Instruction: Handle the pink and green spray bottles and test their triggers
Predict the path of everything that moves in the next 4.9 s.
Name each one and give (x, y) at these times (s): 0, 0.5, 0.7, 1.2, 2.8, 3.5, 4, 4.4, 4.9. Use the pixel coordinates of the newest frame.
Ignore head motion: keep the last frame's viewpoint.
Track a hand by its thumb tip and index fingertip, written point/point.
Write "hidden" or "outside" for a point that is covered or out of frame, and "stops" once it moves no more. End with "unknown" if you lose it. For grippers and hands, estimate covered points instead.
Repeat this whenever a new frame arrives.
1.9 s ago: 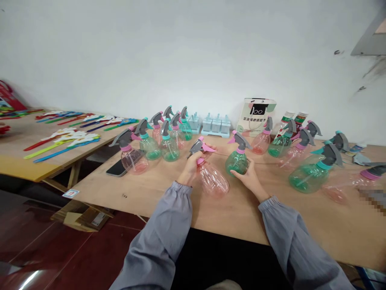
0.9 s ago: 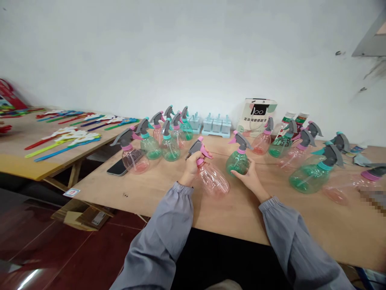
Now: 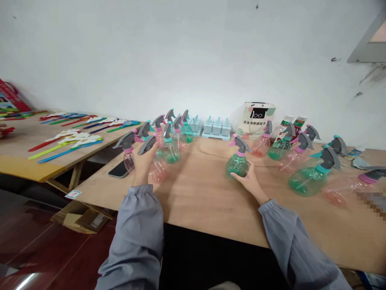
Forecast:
green spray bottle with pink collar: (238, 164) (237, 163) (233, 166) (219, 172) (213, 176) (214, 176) (213, 176) (201, 169) (198, 167)
pink spray bottle: (262, 144) (262, 144) (262, 144) (262, 144) (242, 165) stops
right hand: (231, 173)/(244, 159) (230, 173)/(243, 159) (223, 178)/(237, 160) (223, 180)/(231, 162) (234, 171)/(247, 157) stops

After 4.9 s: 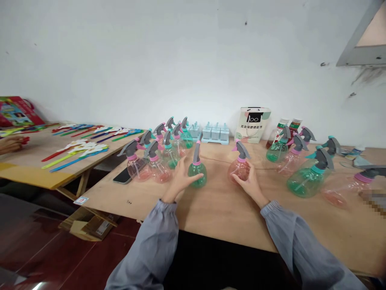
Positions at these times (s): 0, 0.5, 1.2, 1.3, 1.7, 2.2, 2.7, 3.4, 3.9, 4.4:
green spray bottle with pink collar: (197, 171) (201, 148) (202, 137) stops
pink spray bottle: (239, 168) (241, 169) (239, 168) (237, 170) (224, 174) (213, 177) (212, 187) (212, 186) (215, 185) (201, 167)
green spray bottle with teal collar: (307, 180) (307, 180) (307, 180) (307, 180) (307, 180) (279, 181) (252, 178) stops
left hand: (202, 174)/(190, 156) (205, 154)/(197, 145) (217, 148)/(212, 142) (226, 160)/(220, 145) (229, 163)/(225, 150) (208, 161)/(212, 153) (204, 164)/(210, 158) (205, 165)/(210, 160) (206, 161)/(210, 160) (201, 158)/(202, 148)
right hand: (233, 175)/(245, 161) (233, 175)/(244, 161) (230, 177)/(243, 162) (227, 180)/(239, 162) (300, 169)/(327, 160) (281, 170)/(284, 167) (254, 172)/(255, 168) stops

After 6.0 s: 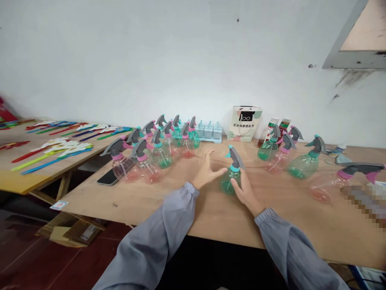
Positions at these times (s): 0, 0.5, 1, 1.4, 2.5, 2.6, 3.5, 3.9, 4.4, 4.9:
green spray bottle with teal collar: (231, 179) (211, 178) (205, 177) (204, 178) (205, 178) (205, 178) (199, 172) (181, 167) (177, 158) (178, 157)
pink spray bottle: (279, 158) (279, 158) (276, 156) (237, 166) (228, 167) (228, 167) (227, 167) (228, 167) stops
left hand: (225, 169)/(214, 152) (213, 160)/(212, 153) (204, 156)/(205, 154) (201, 157)/(205, 151) unknown
right hand: (231, 178)/(233, 165) (259, 163)/(269, 152) (271, 155)/(290, 147) (235, 166)/(251, 154) (227, 170)/(243, 153) stops

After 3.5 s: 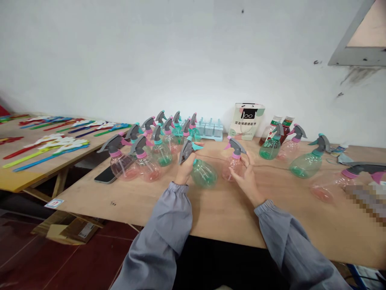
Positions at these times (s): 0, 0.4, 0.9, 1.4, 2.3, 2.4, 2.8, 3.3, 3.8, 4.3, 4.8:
green spray bottle with teal collar: (202, 170) (183, 165) (179, 155) stops
pink spray bottle: (233, 165) (234, 166) (235, 165) (235, 165) (210, 178) stops
green spray bottle with teal collar: (270, 146) (270, 146) (270, 146) (270, 146) (270, 146) (270, 146) (261, 152) (237, 174) stops
left hand: (198, 152)/(199, 150) (184, 146)/(183, 149) (184, 142)/(176, 138) (183, 141)/(157, 137) (217, 159)/(217, 152) (217, 160)/(216, 152) (211, 155)/(212, 152) (205, 159)/(209, 147) (198, 158)/(198, 154) (198, 157)/(200, 152) (201, 159)/(203, 153)
right hand: (230, 169)/(247, 151) (229, 169)/(247, 151) (229, 169)/(248, 151) (229, 169)/(248, 151) (269, 143)/(281, 141) (269, 140)/(284, 136) (258, 149)/(270, 146) (234, 174)/(241, 164) (233, 172)/(240, 162) stops

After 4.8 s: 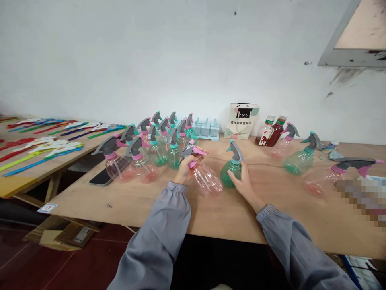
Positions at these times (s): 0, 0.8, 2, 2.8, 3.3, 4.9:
pink spray bottle: (206, 176) (195, 176) (165, 169) stops
green spray bottle with teal collar: (232, 172) (232, 172) (231, 172) (217, 179) (215, 179) (216, 183)
pink spray bottle: (324, 179) (324, 179) (324, 179) (324, 179) (282, 177) hidden
left hand: (197, 159)/(199, 153) (195, 157)/(193, 153) (174, 156)/(145, 148) (227, 162)/(220, 154) (215, 158)/(217, 153) (207, 160)/(209, 157)
right hand: (229, 171)/(234, 161) (228, 171)/(234, 161) (228, 172)/(233, 163) (328, 172)/(363, 175) (279, 175)/(288, 170) unknown

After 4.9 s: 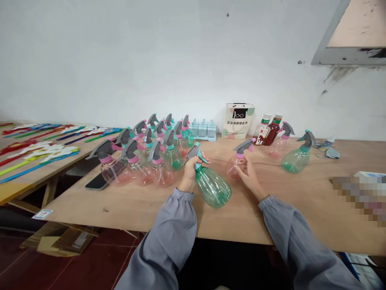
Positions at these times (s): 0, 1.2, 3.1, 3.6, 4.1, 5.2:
green spray bottle with teal collar: (211, 184) (202, 169) (202, 136) stops
pink spray bottle: hidden (234, 167) (213, 181) (209, 179) (209, 183) (212, 186)
green spray bottle with teal collar: (297, 158) (297, 158) (297, 158) (264, 163) (239, 167) (236, 167)
left hand: (202, 161)/(204, 158) (209, 167)/(194, 153) (220, 167)/(219, 148) (212, 166)/(210, 149) (208, 160)/(211, 155) (210, 162)/(213, 155)

